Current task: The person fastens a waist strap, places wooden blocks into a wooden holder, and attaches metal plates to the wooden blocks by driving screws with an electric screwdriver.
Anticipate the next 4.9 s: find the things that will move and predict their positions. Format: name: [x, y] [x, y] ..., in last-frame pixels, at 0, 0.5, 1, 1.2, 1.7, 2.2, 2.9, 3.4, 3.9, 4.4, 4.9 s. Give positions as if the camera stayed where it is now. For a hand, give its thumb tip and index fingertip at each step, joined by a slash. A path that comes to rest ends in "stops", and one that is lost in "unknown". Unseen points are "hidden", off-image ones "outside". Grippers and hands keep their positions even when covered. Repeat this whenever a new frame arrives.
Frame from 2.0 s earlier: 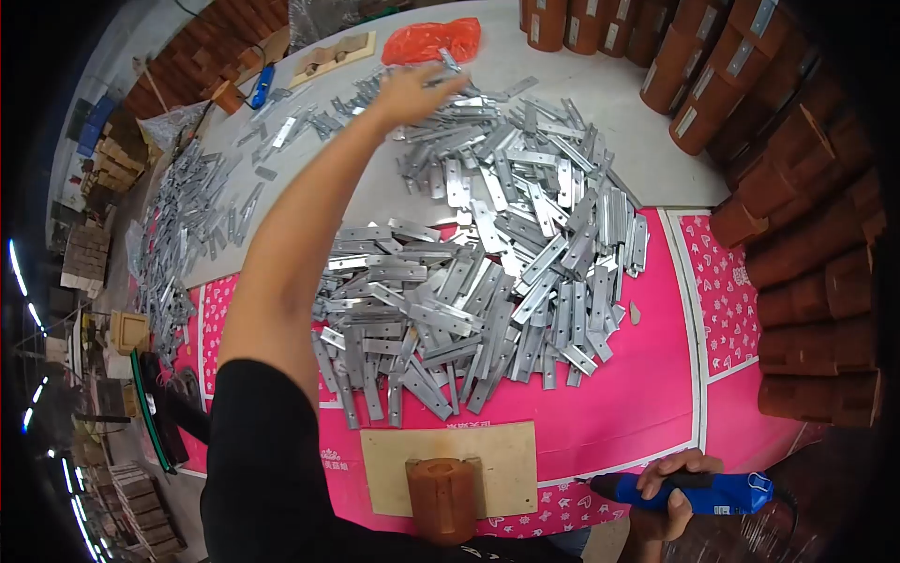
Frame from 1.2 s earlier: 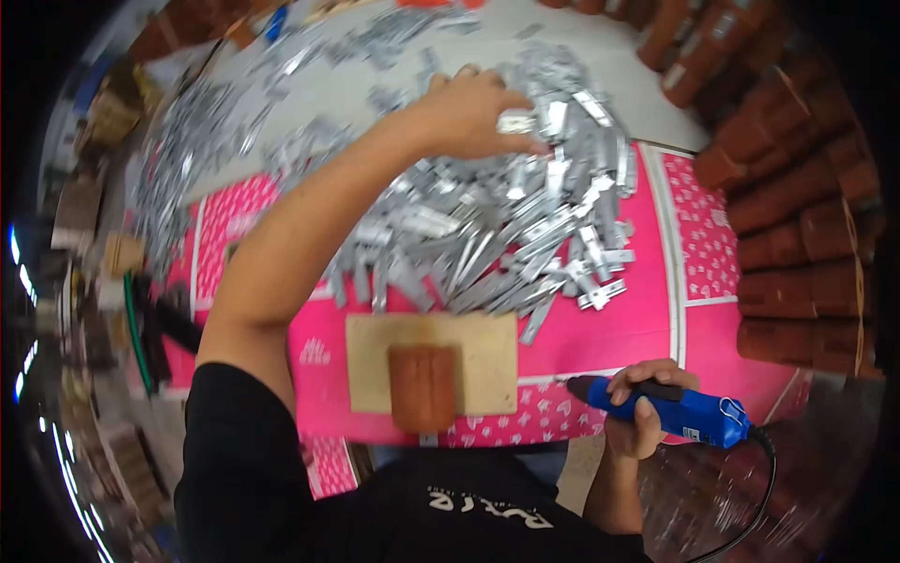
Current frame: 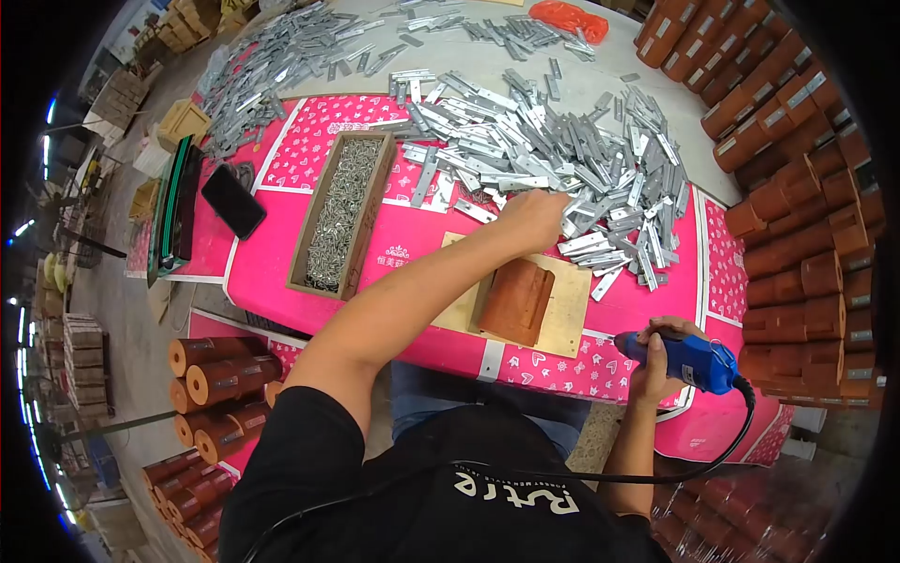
blue electric screwdriver: [685, 359] [697, 353] [688, 367] [684, 375] [695, 368] [686, 379] [700, 364] [699, 324] [675, 294] [655, 284] [678, 269]
silver metal plate: hidden hidden hidden hidden [548, 248] [537, 298] [534, 296] [534, 296] hidden hidden hidden
left hand: [553, 223]/[554, 208] [482, 215]/[483, 208] [477, 236]/[477, 218] [491, 220]/[500, 197] [557, 245]/[552, 223] [538, 297]/[546, 265] [471, 223]/[466, 219] [527, 311]/[524, 294] [525, 319]/[517, 303] [504, 320]/[499, 301] [527, 317]/[526, 301]
right hand: [657, 334]/[676, 321] [680, 335]/[695, 320] [666, 344]/[687, 331] [660, 347]/[687, 336] [673, 342]/[691, 331] [658, 348]/[680, 338] [684, 344]/[706, 322] [748, 322]/[755, 268] [724, 278]/[722, 239] [724, 247]/[720, 210] [738, 226]/[733, 195]

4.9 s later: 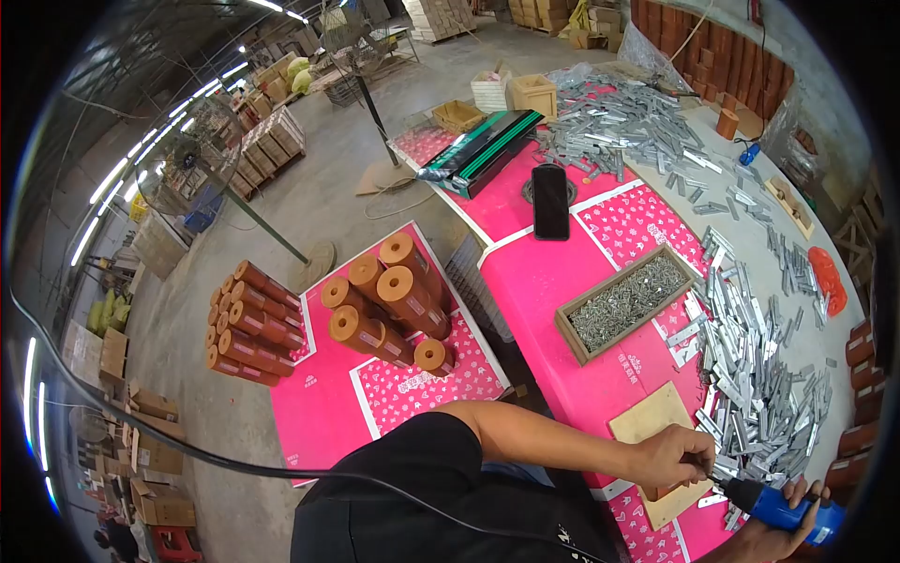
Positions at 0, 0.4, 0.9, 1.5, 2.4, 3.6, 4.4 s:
blue electric screwdriver: [780, 510] [782, 507] [779, 510] [778, 509] [769, 502] [756, 525] [761, 526]
brown cylindrical wooden block: hidden hidden hidden [694, 468] [701, 463] [677, 463] [677, 463]
left hand: [692, 479]/[701, 470] [702, 473]/[713, 466] [700, 461]/[717, 454] [685, 459]/[720, 449] [691, 462]/[717, 453] [679, 364]/[686, 357] [674, 477]/[673, 471]
right hand: [819, 504]/[829, 486] [812, 509]/[824, 487] [784, 508]/[801, 489] [779, 503]/[803, 489] [763, 485]/[784, 478] [765, 524]/[793, 509] [787, 539]/[804, 515]

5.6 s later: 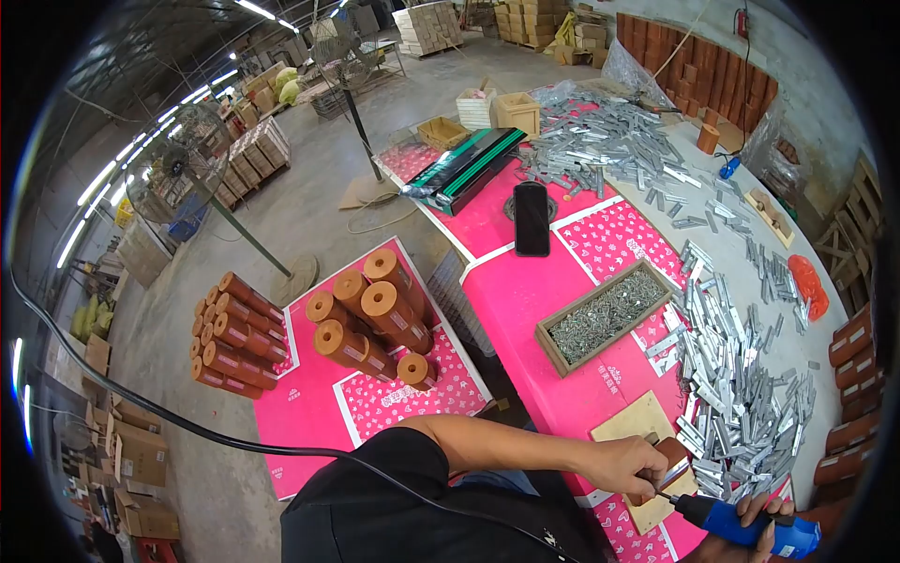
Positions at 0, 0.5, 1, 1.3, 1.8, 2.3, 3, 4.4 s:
blue electric screwdriver: [745, 525] [738, 533] [740, 537] [739, 532] [735, 528] [738, 532] outside [709, 560]
brown cylindrical wooden block: [664, 460] [668, 461] [674, 473] [671, 472] [669, 472] [666, 474] [663, 480] [650, 479]
left hand: [647, 496]/[647, 489] [651, 494]/[655, 487] [638, 486]/[671, 483] [638, 486]/[670, 482] [647, 502]/[672, 480] [643, 505]/[688, 452] [638, 496]/[694, 459] [700, 457]/[717, 438]
right hand: [773, 528]/[788, 507] [756, 530]/[775, 512] [738, 532]/[765, 517] [734, 521]/[761, 508] [725, 514]/[748, 505] [718, 514]/[744, 500] [722, 558]/[743, 551] [700, 531]/[720, 529]

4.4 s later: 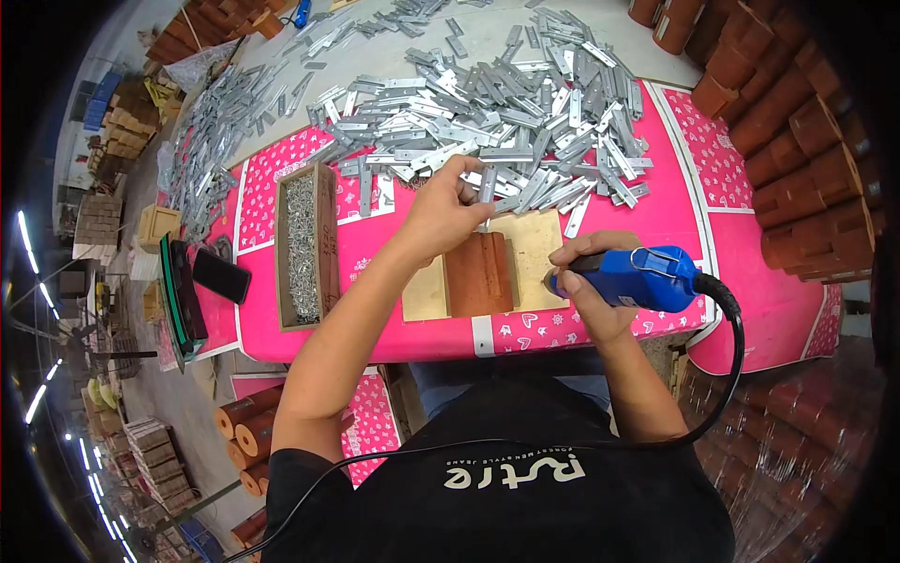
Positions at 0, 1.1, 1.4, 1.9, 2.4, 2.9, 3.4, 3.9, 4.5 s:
blue electric screwdriver: [630, 279] [622, 284] [623, 279] [607, 273] [623, 269] [583, 276] [638, 234] [641, 242] [639, 226]
brown cylindrical wooden block: [478, 274] [478, 274] [478, 274] [478, 274] [478, 274] [478, 274] [487, 278] [497, 282] [502, 282]
silver metal plate: [487, 193] [495, 269] [495, 269] [495, 269] [495, 269] [497, 270] [498, 272] stops
left hand: [488, 210]/[482, 173] [425, 212]/[421, 198] [434, 204]/[436, 200] [437, 204]/[435, 197] [466, 294]/[460, 282] [478, 311]/[464, 307] [489, 297]/[485, 292] [510, 293]/[507, 257] [512, 275]/[506, 254]
right hand: [565, 276]/[590, 241] [557, 278]/[581, 245] [558, 277]/[585, 245] [575, 263]/[585, 230] [703, 239]/[692, 175] [622, 228]/[607, 165] [651, 220]/[640, 161] [614, 236]/[632, 175] [616, 220]/[623, 170]

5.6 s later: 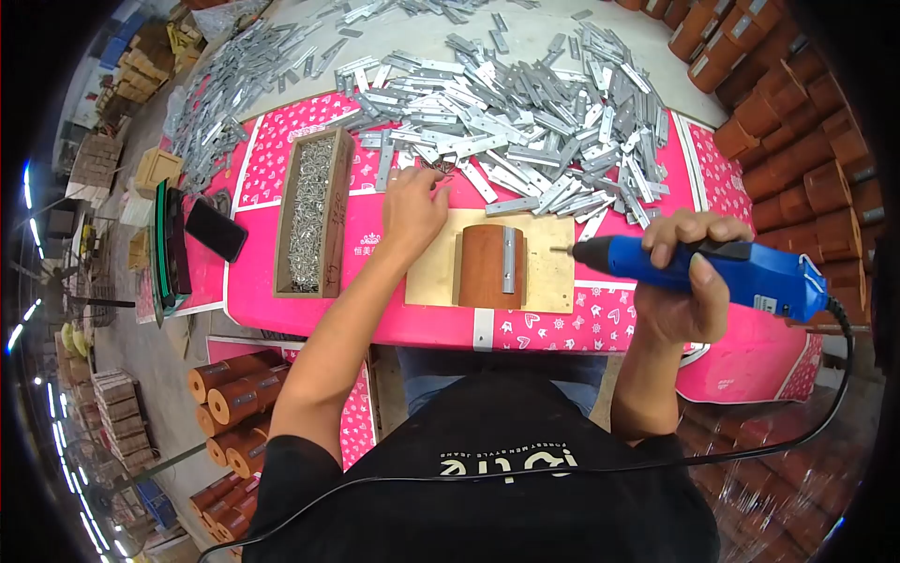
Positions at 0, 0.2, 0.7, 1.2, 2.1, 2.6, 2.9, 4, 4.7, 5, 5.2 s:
blue electric screwdriver: [703, 272] [703, 284] [696, 272] [693, 273] [662, 256] [647, 274] [663, 270] [649, 280] [656, 287] stops
silver metal plate: [512, 205] [512, 205] [512, 205] [512, 205] [512, 205] [512, 205] [512, 205] hidden [507, 212] [505, 261] [504, 265]
small dark screw: hidden hidden [499, 271] [515, 283] [512, 276] [508, 272] [528, 278] hidden hidden hidden hidden
left hand: [446, 191]/[439, 179] [450, 178]/[443, 173] [493, 274]/[493, 259] [507, 288]/[511, 260] [513, 292]/[520, 253] [513, 289]/[522, 254] [522, 301]/[517, 243] [525, 218]/[512, 195] [520, 200]/[508, 185] [515, 248]/[504, 224] [493, 236]/[488, 215]
right hand: [701, 269]/[724, 222] [692, 278]/[714, 236] [728, 278]/[736, 224] [722, 279]/[731, 222] [638, 257]/[649, 209] [613, 272]/[628, 228] [601, 285]/[618, 231] [596, 276]/[622, 246] [608, 274]/[631, 245] stops

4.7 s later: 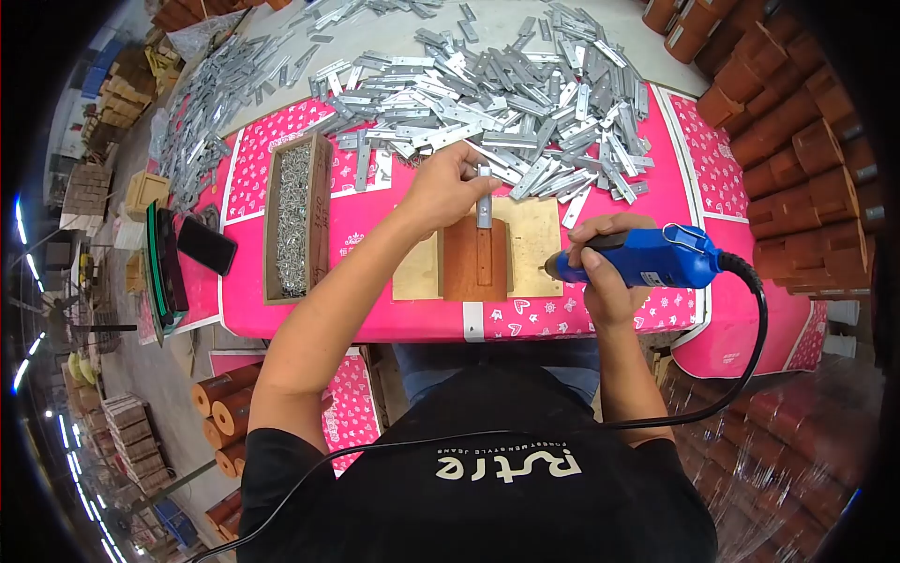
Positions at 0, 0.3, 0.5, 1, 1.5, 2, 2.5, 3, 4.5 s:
blue electric screwdriver: [640, 259] [639, 262] [639, 261] [636, 256] [636, 244] [663, 241] [646, 215] [641, 204] [604, 260]
silver metal plate: [484, 198] [485, 248] stops
small dark screw: hidden hidden hidden hidden [420, 192] [472, 242] [469, 252] [469, 258] [468, 267]
left hand: [495, 185]/[483, 171] [493, 233]/[480, 210] [468, 223]/[462, 202] [438, 172]/[438, 165] [414, 196]/[425, 182] [456, 243]/[461, 240] [468, 257]/[468, 248] [474, 264]/[474, 254] [489, 280]/[479, 261]
right hand: [586, 250]/[609, 218] [584, 254]/[607, 221] [582, 252]/[608, 219] [584, 247]/[607, 217] [591, 236]/[611, 208] [690, 238]/[701, 176] [664, 207]/[667, 157] [641, 198]/[641, 147] [531, 261]/[558, 207]

